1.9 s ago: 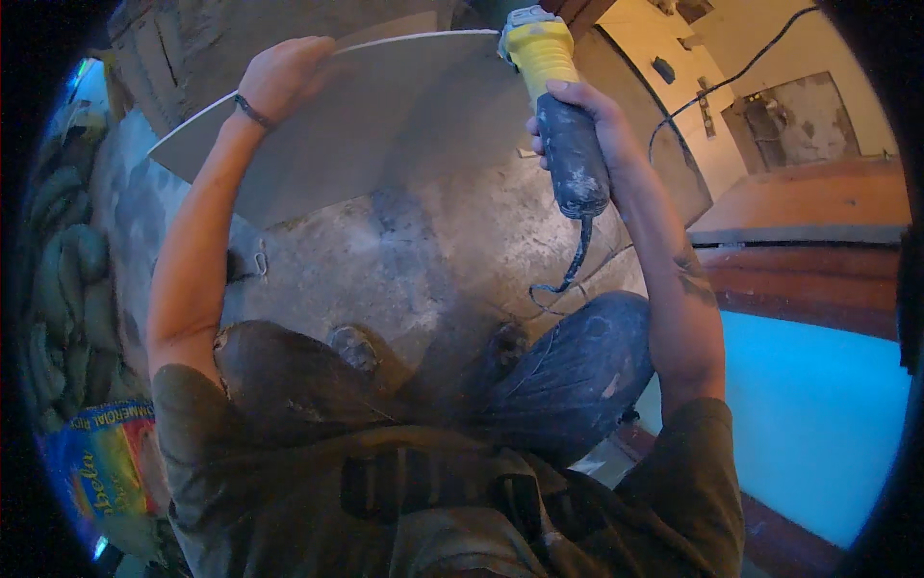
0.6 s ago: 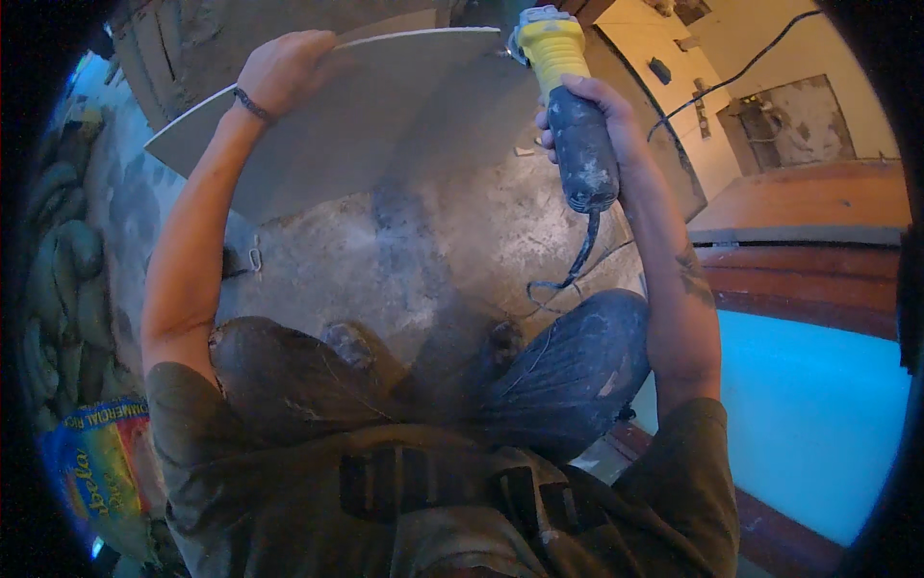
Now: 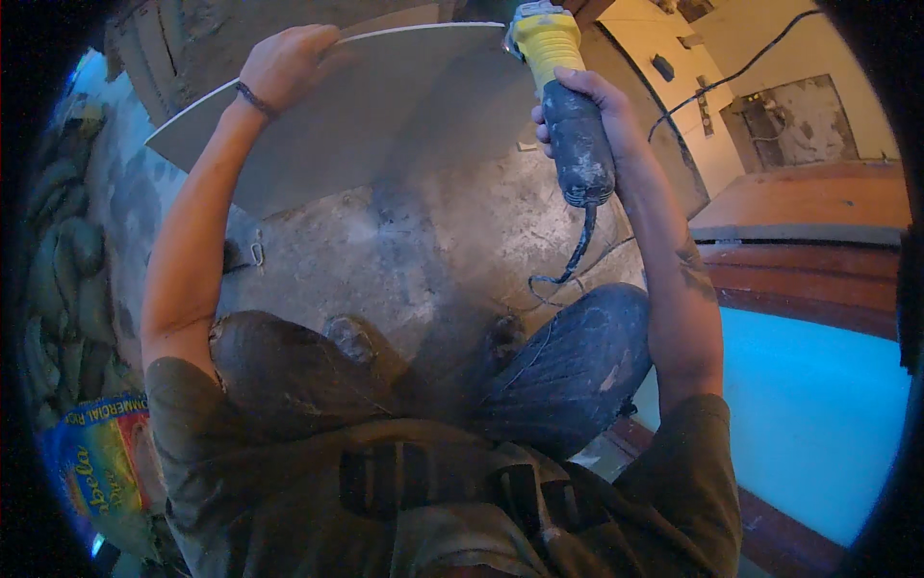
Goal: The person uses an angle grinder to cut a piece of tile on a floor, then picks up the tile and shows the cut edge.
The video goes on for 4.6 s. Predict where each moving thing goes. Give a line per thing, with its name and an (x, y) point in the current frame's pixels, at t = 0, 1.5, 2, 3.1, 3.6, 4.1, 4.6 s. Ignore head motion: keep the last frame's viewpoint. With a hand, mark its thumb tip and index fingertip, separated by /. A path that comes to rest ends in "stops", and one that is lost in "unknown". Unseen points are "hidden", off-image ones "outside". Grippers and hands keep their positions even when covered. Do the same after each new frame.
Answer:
right hand: (561, 71)/(546, 94) (568, 91)/(572, 93) (577, 71)/(552, 87) (573, 66)/(552, 84) (579, 65)/(556, 85) (566, 65)/(549, 87) (576, 65)/(558, 86)

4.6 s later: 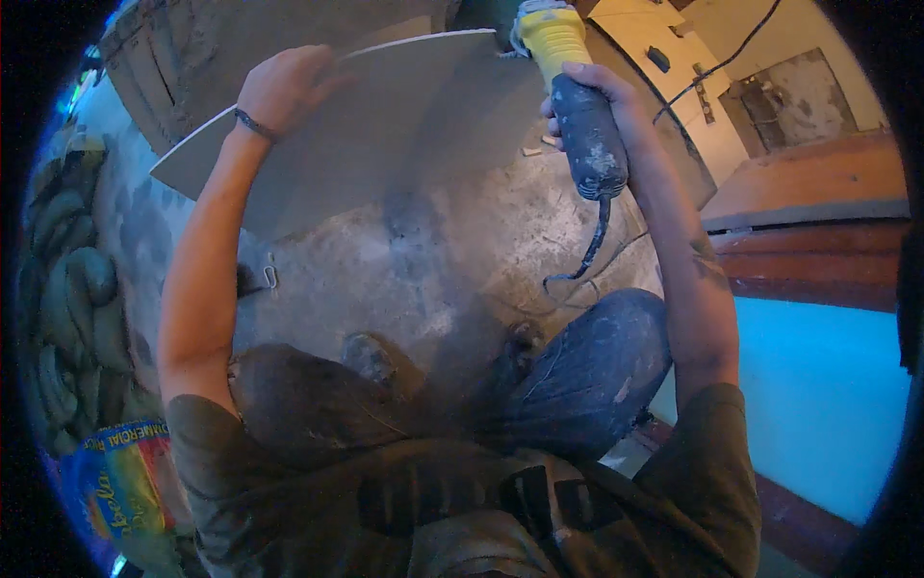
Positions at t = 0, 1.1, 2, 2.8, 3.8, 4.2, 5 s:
yellow and black angle grinder: (576, 94) (581, 90) (582, 91) (589, 90) stops
large grey notched tile: (370, 127) (360, 128) (356, 131) (360, 130) (354, 136) stops
right hand: (569, 67)/(553, 90) (579, 68)/(562, 89) (579, 70)/(562, 92) (582, 68)/(568, 88) (583, 66)/(575, 87) stops

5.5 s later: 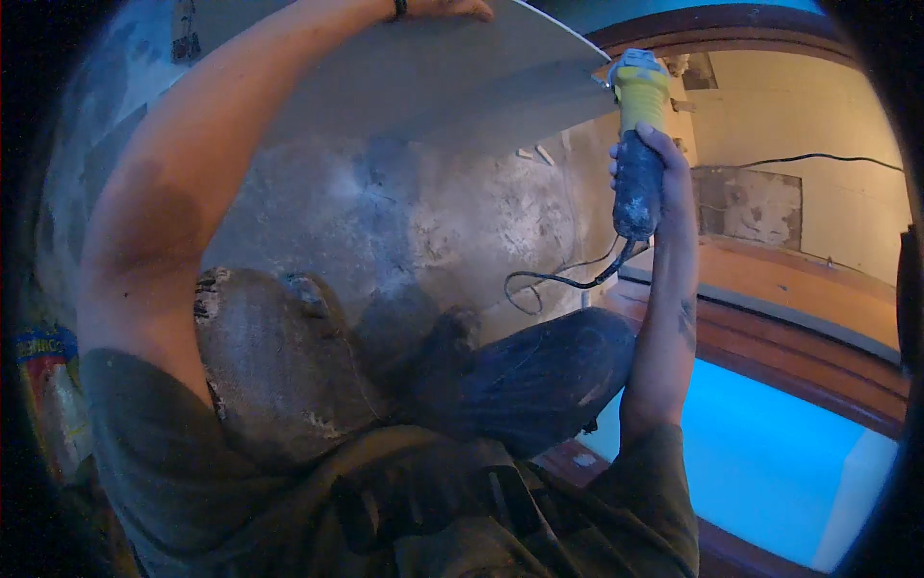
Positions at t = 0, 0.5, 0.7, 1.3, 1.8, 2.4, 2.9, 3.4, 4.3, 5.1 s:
large grey notched tile: (419, 72) (424, 73) (428, 71) (422, 70) (425, 71) (421, 70) (422, 70) (423, 67) (425, 67) (449, 69)

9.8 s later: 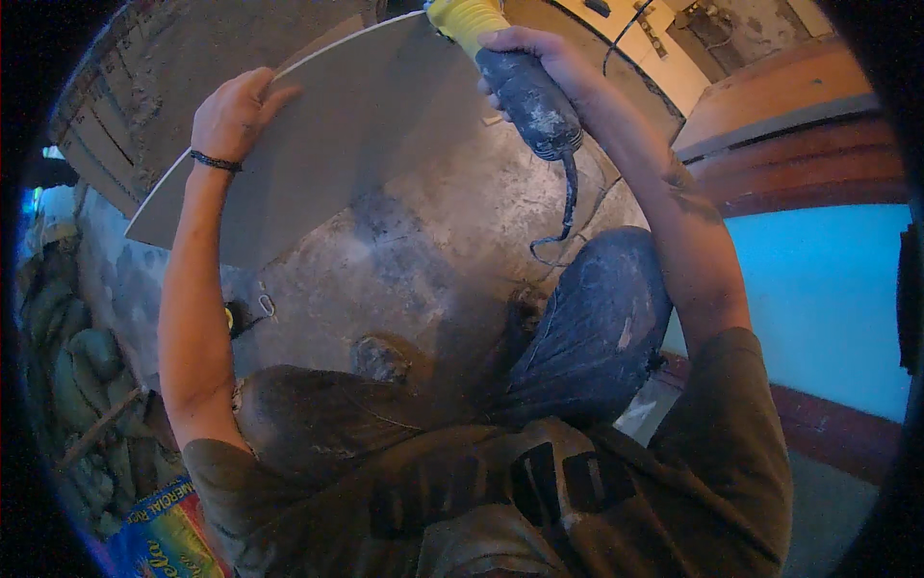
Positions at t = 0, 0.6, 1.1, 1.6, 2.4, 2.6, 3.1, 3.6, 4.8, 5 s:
yellow and black angle grinder: (508, 66) (509, 61) (510, 58) (532, 53) (519, 64) (510, 67) (518, 61) (523, 60) (553, 38) (556, 27)
large grey notched tile: (333, 133) (331, 135) (329, 142) (325, 135) (318, 146) (315, 147) (314, 147) (313, 147) (344, 139) (347, 135)
left hand: (292, 89)/(261, 94) (294, 90)/(261, 94) (294, 88)/(264, 90) (292, 91)/(266, 91) (306, 89)/(280, 85) (307, 90)/(279, 89) (305, 88)/(283, 82) (306, 89)/(277, 86) (285, 117)/(264, 118) (292, 122)/(271, 124)
right hand: (488, 37)/(483, 62) (489, 34)/(485, 59) (493, 35)/(492, 57) (520, 26)/(507, 47) (495, 39)/(496, 65) (492, 43)/(496, 68) (499, 38)/(499, 59) (501, 42)/(505, 58) (533, 33)/(535, 33) (534, 27)/(539, 21)

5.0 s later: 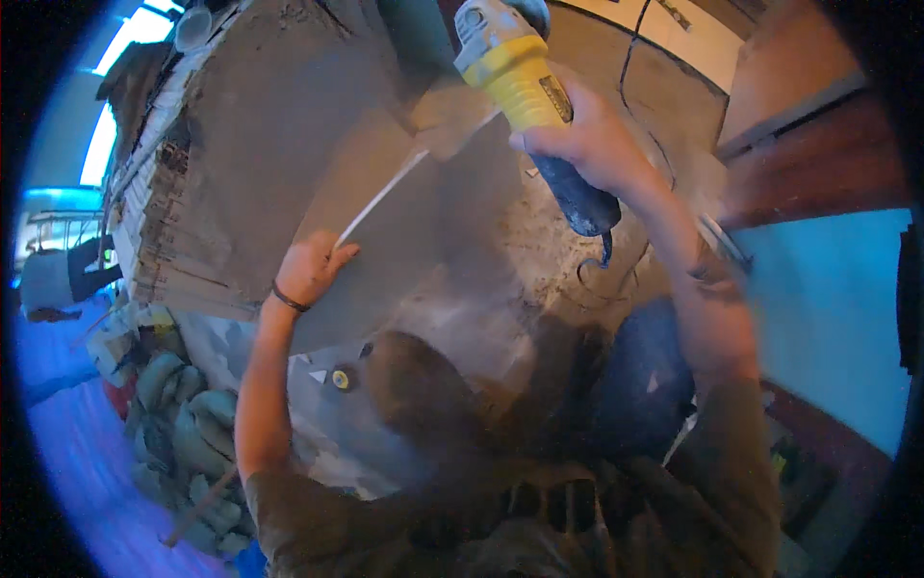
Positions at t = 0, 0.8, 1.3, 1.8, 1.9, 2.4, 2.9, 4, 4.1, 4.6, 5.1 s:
yellow and black angle grinder: (543, 116) (491, 154) (487, 139) (519, 172) (524, 163) (612, 125) (547, 108) (507, 142) (506, 141) (506, 136) (532, 132)
large grey notched tile: (404, 243) (392, 250) (399, 243) (396, 244) (402, 241) (428, 231) (420, 206) (416, 215) (412, 217) (418, 215) (424, 214)
left hand: (354, 247)/(337, 248) (354, 240)/(328, 235) (370, 239)/(344, 234) (389, 240)/(374, 231) (394, 237)/(377, 227) (373, 200)/(362, 192) (361, 195)/(343, 179) (371, 185)/(337, 172) stops
right hand: (516, 138)/(528, 104) (479, 183)/(487, 151) (464, 126)/(482, 144) (500, 161)/(518, 175) (507, 156)/(523, 169) (608, 126)/(594, 111) (541, 107)/(531, 115) (487, 131)/(494, 143) (487, 131)/(493, 144) (487, 129)/(493, 136) (523, 132)/(520, 129)

